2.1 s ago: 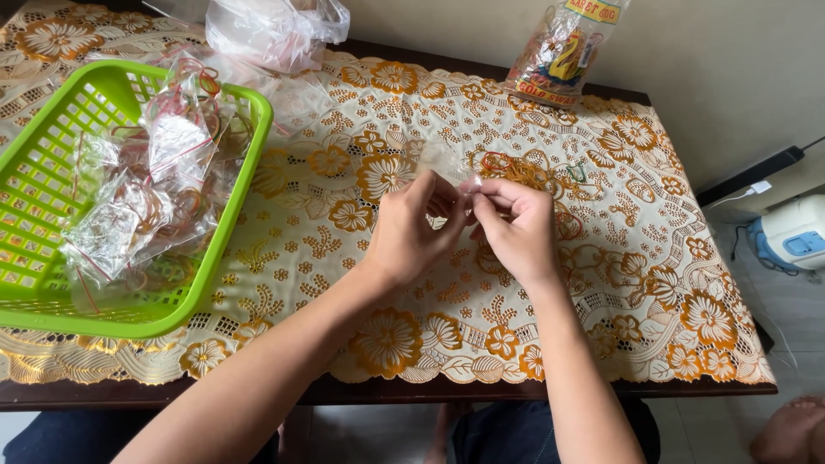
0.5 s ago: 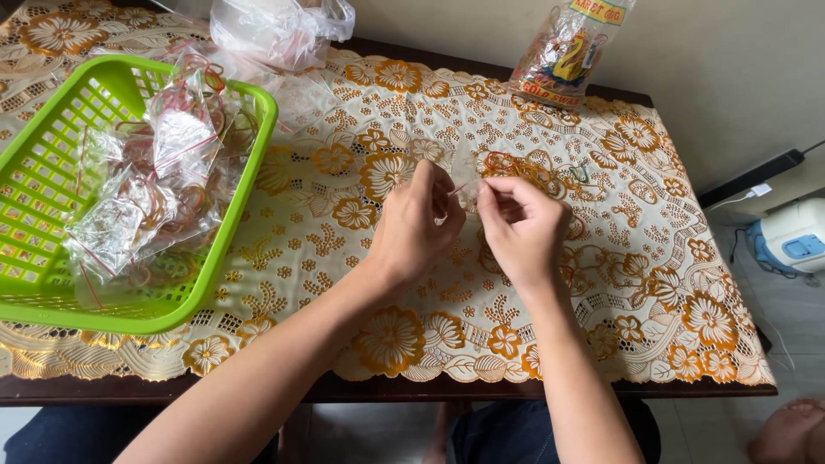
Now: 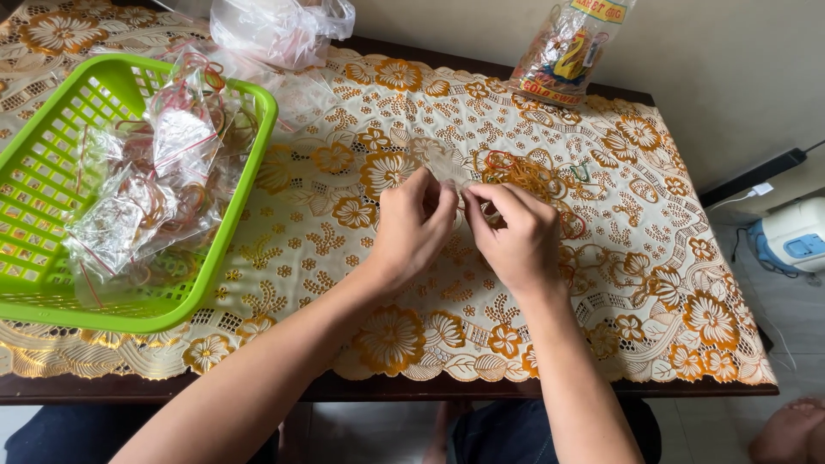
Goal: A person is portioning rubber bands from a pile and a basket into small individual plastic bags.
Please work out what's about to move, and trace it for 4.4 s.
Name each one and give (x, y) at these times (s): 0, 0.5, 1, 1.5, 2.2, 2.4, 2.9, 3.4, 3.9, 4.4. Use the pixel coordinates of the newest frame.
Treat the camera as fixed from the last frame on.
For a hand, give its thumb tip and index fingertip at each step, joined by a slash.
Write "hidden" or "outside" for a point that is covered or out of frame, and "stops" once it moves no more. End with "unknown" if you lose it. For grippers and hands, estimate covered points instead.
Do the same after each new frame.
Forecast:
small clear zip bag with red seal: (443, 168) (461, 179) (493, 189) (478, 213) (450, 186) (451, 188) (451, 184) (452, 187) (458, 195) (460, 207)
yellow-green rubber band: hidden hidden hidden hidden hidden (488, 229) (494, 212) (496, 195) (486, 193) hidden
left hand: (444, 182)/(441, 203) (460, 204)/(447, 202) (489, 230)/(495, 169) (489, 239)/(492, 182) (452, 203)/(448, 160) (453, 207)/(451, 164) (451, 204)/(450, 159) (456, 211)/(453, 160) (461, 218)/(462, 170) (469, 217)/(464, 182)
right hand: (470, 190)/(467, 192) (486, 188)/(488, 184) (476, 196)/(487, 208) (475, 201)/(488, 215) (484, 214)/(490, 210) (493, 229)/(489, 221) (498, 205)/(502, 198) (507, 184)/(514, 179) (491, 181)/(500, 179) (466, 210)/(468, 205)

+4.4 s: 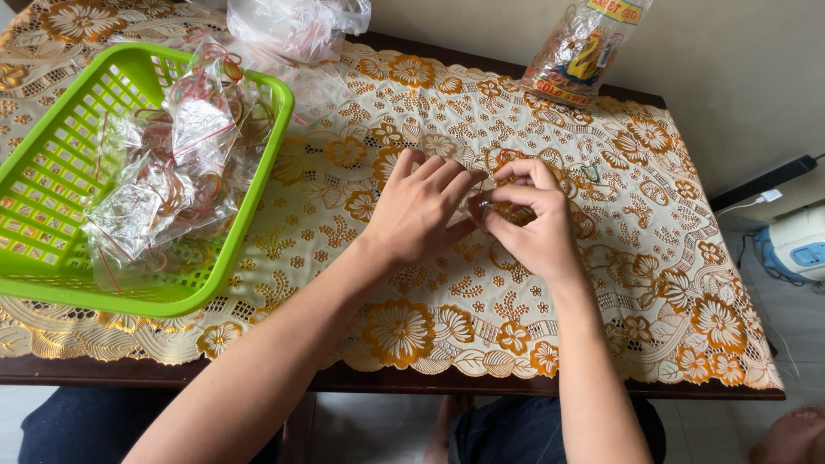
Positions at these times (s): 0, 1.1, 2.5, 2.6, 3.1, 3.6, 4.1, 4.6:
small clear zip bag with red seal: (472, 204) (438, 178) (444, 187) (449, 195) (456, 197) (470, 214) (482, 233) (480, 205)
yellow-green rubber band: hidden (507, 187) (510, 184) (500, 191) (469, 195) hidden hidden hidden
left hand: (481, 214)/(477, 178) (489, 184)/(461, 170) (487, 194)/(455, 169) (485, 200)/(455, 175) (467, 198)/(455, 177) (474, 214)/(466, 194) (483, 218)/(478, 216) (502, 244)/(485, 145)
right hand: (478, 207)/(481, 202) (534, 169)/(519, 180) (530, 171)/(531, 167) (525, 175)/(526, 170) (480, 199)/(483, 191) (476, 211)/(488, 205) (470, 225)/(486, 208) (500, 191)/(498, 183)

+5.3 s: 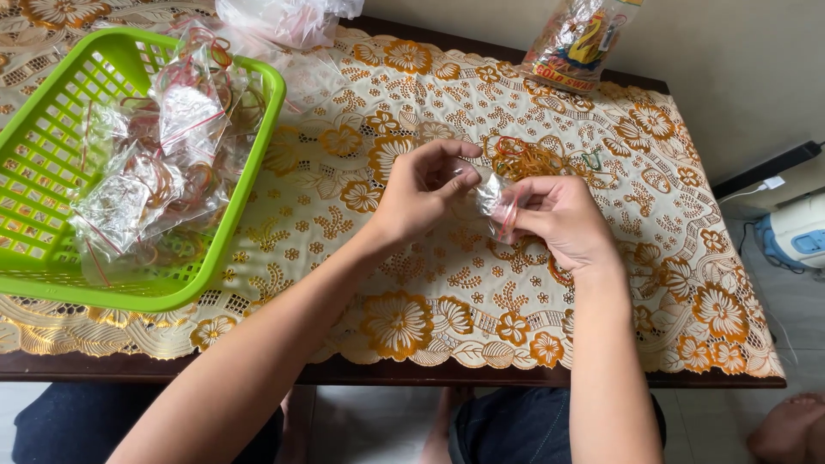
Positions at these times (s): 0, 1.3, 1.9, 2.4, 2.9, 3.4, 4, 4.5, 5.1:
small clear zip bag with red seal: (487, 195) (487, 192) (470, 180) (461, 172) (462, 172) (466, 176) (468, 179) (472, 187) (497, 222)
yellow rubber band: hidden hidden hidden (490, 230) (514, 179) (513, 178) (496, 169) (487, 184) hidden
left hand: (482, 176)/(481, 150) (517, 247)/(496, 138) (497, 200)/(478, 143) (482, 187)/(464, 135) (484, 189)/(463, 134) (487, 196)/(470, 142) (489, 200)/(473, 143) (489, 208)/(481, 149) (516, 235)/(501, 197)
right hand: (492, 210)/(497, 202) (504, 185)/(509, 183) (532, 156)/(518, 168) (485, 225)/(485, 213) (518, 159)/(518, 159) (537, 159)/(533, 159) (513, 164)/(514, 159) (498, 174)/(500, 175) (492, 215)/(496, 187)

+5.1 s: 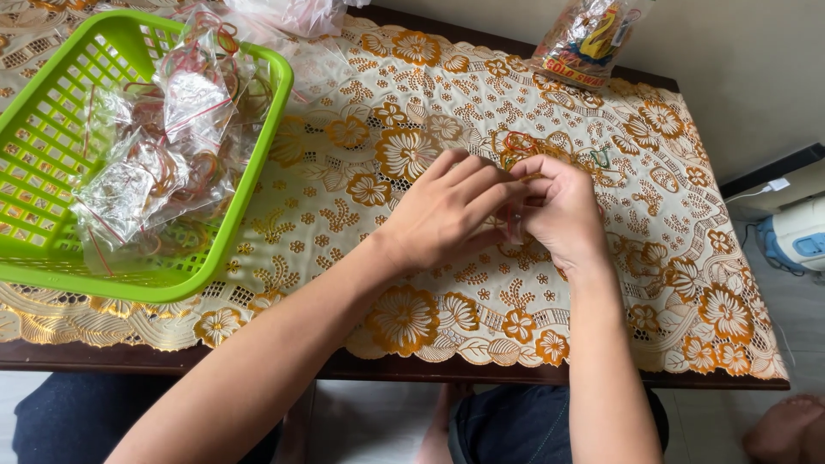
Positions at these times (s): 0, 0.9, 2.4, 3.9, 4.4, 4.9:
small clear zip bag with red seal: (505, 219) (478, 172) (480, 181) (499, 197) (503, 213) (506, 208)
yellow rubber band: hidden (507, 208) (516, 175) hidden hidden hidden
left hand: (526, 233)/(511, 194) (488, 196)/(489, 124) (483, 198)/(493, 141) (502, 212)/(512, 153) (515, 227)/(527, 172) (510, 190)/(512, 179)
right hand: (500, 211)/(505, 183) (514, 199)/(514, 190) (534, 161)/(540, 158) (504, 192)/(508, 182) (491, 217)/(500, 198) (497, 211)/(514, 199)

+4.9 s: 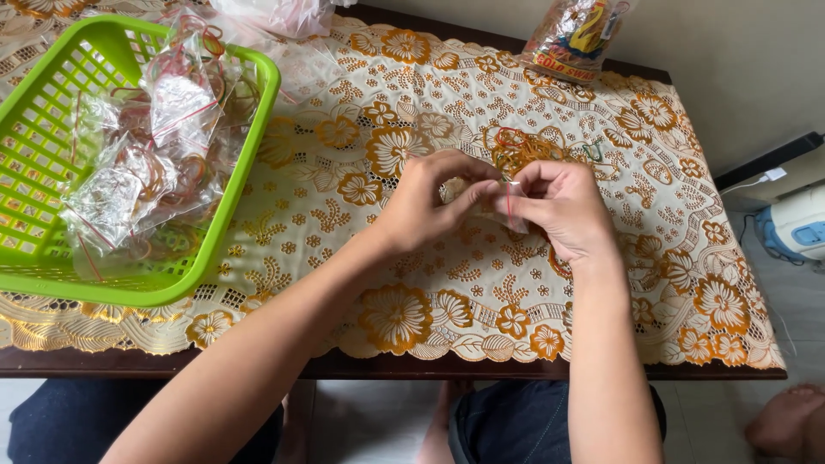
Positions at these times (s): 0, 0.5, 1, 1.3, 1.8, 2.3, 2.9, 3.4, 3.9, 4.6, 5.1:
small clear zip bag with red seal: (498, 204) (491, 203) (485, 183) (484, 170) (486, 164) (478, 178) (484, 179) (484, 165) (478, 164) (480, 169) (488, 194)
yellow rubber band: hidden hidden hidden hidden hidden hidden hidden hidden (489, 210) (514, 179) hidden
left hand: (500, 185)/(502, 174) (494, 179)/(496, 184) (489, 163)/(479, 129) (474, 172)/(475, 120) (474, 169)/(474, 119) (505, 234)/(506, 120) (505, 215)/(507, 136) (503, 183)/(486, 123) (499, 182)/(481, 122) (500, 189)/(483, 126) (510, 212)/(511, 165)
right hand: (490, 207)/(506, 195) (481, 203)/(498, 202) (504, 179)/(507, 177) (511, 172)/(515, 172) (512, 170)/(514, 167) (498, 178)/(501, 175) (494, 178)/(501, 181) (531, 158)/(529, 166) (491, 211)/(491, 210) (540, 160)/(533, 159) (497, 185)/(498, 186)

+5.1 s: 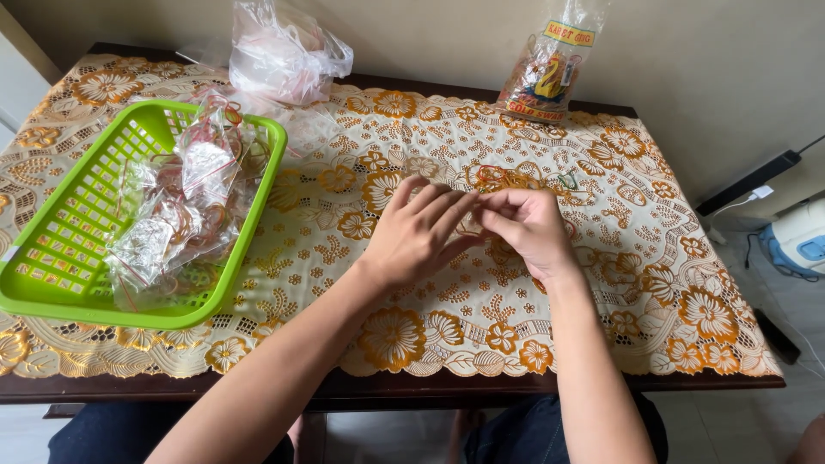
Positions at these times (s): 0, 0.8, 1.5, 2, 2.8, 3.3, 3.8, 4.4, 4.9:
small clear zip bag with red seal: (464, 223) (477, 201) (479, 215) (480, 227) (454, 199) (459, 211) (468, 210) (463, 214) (464, 221)
left hand: (483, 236)/(478, 196) (469, 212)/(453, 171) (477, 228)/(478, 201) (506, 262)/(492, 185) (463, 213)/(451, 179) (490, 242)/(463, 168) (497, 268)/(458, 153) (476, 225)/(464, 221) (457, 240)/(459, 225)
right hand: (473, 215)/(474, 216) (491, 206)/(502, 201) (480, 206)/(484, 197) (471, 219)/(501, 230) (480, 202)/(482, 201) (479, 205)/(483, 202) (487, 198)/(490, 195) (478, 202)/(484, 199) (465, 216)/(468, 212)

